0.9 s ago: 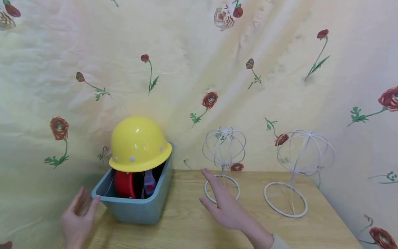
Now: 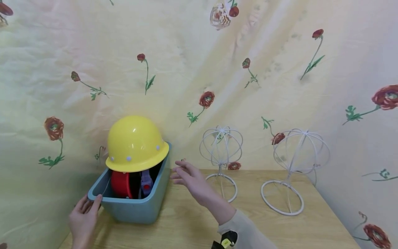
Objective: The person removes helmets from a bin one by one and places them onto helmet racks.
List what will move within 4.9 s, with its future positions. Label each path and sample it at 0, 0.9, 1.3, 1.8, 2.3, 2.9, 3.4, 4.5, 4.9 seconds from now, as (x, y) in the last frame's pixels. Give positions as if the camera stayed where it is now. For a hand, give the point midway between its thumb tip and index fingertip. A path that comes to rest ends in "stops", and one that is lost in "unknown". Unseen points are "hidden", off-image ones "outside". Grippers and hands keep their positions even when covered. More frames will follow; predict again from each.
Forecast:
yellow hard hat: (136, 144) (136, 144) (136, 143) (136, 144) (135, 144) (135, 135) (131, 122) (186, 79) (204, 84)
right hand: (182, 165) (170, 154) (169, 151) (167, 152) (166, 151) (166, 147) (168, 136) (225, 107) (242, 111)

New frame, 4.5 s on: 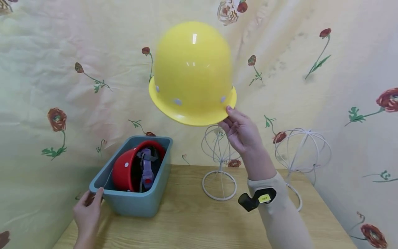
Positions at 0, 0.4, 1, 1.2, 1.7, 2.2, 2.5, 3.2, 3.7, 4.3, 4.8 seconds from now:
yellow hard hat: (193, 75) (211, 80) (229, 90) (231, 92) (231, 100) (230, 109) (228, 114) (227, 119) (225, 128) (221, 139) (222, 141)
right hand: (231, 104) (248, 109) (263, 117) (265, 120) (264, 126) (263, 133) (261, 139) (258, 142) (253, 151) (248, 161) (246, 164)

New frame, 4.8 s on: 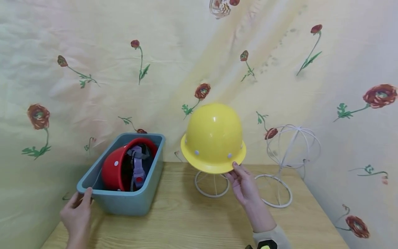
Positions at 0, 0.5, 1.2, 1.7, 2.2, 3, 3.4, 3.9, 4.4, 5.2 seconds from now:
yellow hard hat: (214, 138) (206, 140) stops
right hand: (238, 161) (230, 164) (228, 163) (227, 162) (225, 163) (233, 163) (248, 160) (250, 139) (222, 123) (179, 134)

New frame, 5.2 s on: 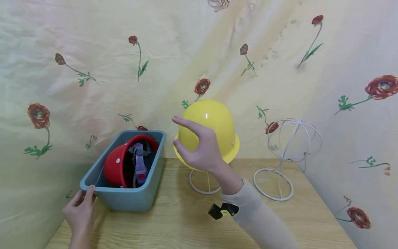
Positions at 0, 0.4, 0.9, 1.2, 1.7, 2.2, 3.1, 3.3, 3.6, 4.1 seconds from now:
right hand: (180, 130) (165, 143) (153, 153) (150, 154) (146, 160) (143, 164) (133, 170) (128, 171) (125, 171) (125, 176)

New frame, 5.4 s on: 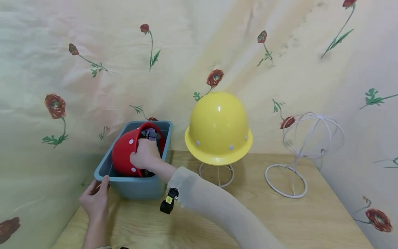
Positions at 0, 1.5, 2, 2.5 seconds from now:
red hard hat: (134, 151) (125, 133) (126, 124) (135, 103)
right hand: (141, 155) (146, 126) (153, 117) (172, 103)

